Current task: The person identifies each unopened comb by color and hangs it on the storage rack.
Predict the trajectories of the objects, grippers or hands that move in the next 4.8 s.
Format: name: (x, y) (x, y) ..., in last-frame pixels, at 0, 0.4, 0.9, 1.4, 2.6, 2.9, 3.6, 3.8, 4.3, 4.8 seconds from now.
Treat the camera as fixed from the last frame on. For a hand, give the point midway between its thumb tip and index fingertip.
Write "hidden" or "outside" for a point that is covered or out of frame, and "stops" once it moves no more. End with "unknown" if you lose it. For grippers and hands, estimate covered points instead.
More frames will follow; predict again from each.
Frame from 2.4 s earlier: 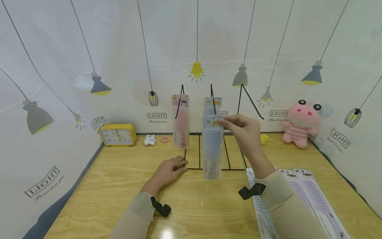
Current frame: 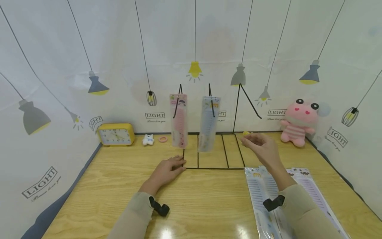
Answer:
blue comb in clear packet: (259, 202) (259, 202) (259, 202) (259, 202) (258, 199) (258, 197) (258, 197) (259, 196) (261, 194) (257, 179)
right hand: (241, 139) (250, 149) (251, 164) (250, 168) (252, 163) (254, 161) (255, 160) (255, 159) (258, 155) (265, 142)

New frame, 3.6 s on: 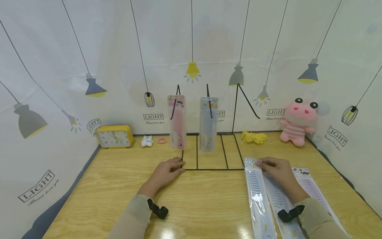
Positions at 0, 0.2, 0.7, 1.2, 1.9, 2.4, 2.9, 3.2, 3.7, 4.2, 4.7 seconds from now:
blue comb in clear packet: (258, 198) (259, 197) (261, 195) (256, 180) (237, 168) (213, 152) (209, 147) (209, 144) (209, 131) (209, 127) (208, 127)
right hand: (254, 161) (255, 159) (257, 156) (265, 142) (245, 133) (220, 124) (215, 120) (214, 117) (214, 109) (214, 107) (221, 118)

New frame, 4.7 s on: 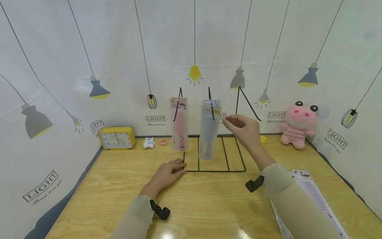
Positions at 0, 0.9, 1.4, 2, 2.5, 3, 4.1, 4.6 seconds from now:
right hand: (223, 120) (238, 133) (246, 138) (269, 155) (272, 159) (267, 165) (268, 167) (273, 163)

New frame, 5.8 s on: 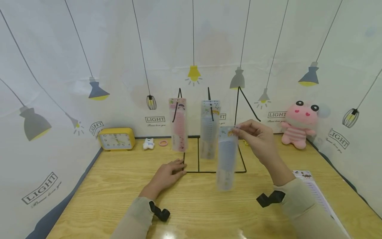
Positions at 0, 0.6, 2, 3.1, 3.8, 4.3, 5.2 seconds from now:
blue comb in clear packet: (227, 158) (210, 151) (211, 136) (209, 132) stops
right hand: (234, 130) (218, 123) (216, 115) (228, 124) (238, 129) (253, 134) (281, 169)

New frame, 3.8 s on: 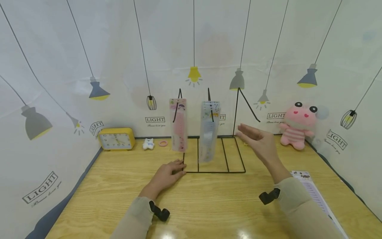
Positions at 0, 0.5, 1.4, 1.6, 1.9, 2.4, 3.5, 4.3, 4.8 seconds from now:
purple comb in clear packet: (296, 197) (296, 197) (296, 197) (296, 201) (297, 201) (296, 202) (296, 202) (277, 181) (258, 161)
right hand: (238, 129) (252, 134) (280, 169) (280, 172) (283, 172) (283, 171) (282, 169) (279, 142) (264, 128)

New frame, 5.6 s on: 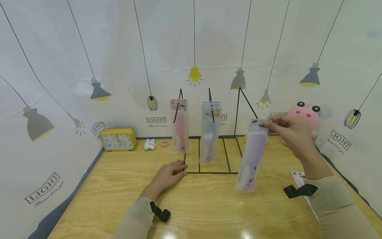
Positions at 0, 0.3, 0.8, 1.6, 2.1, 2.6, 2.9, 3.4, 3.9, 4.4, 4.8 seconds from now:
purple comb in clear packet: (252, 155) (251, 153) (245, 134) (242, 129) stops
right hand: (261, 124) (259, 121) (252, 111) (252, 105) (261, 113) (268, 122) (274, 128) (284, 147) (298, 162) (299, 165) (301, 164)

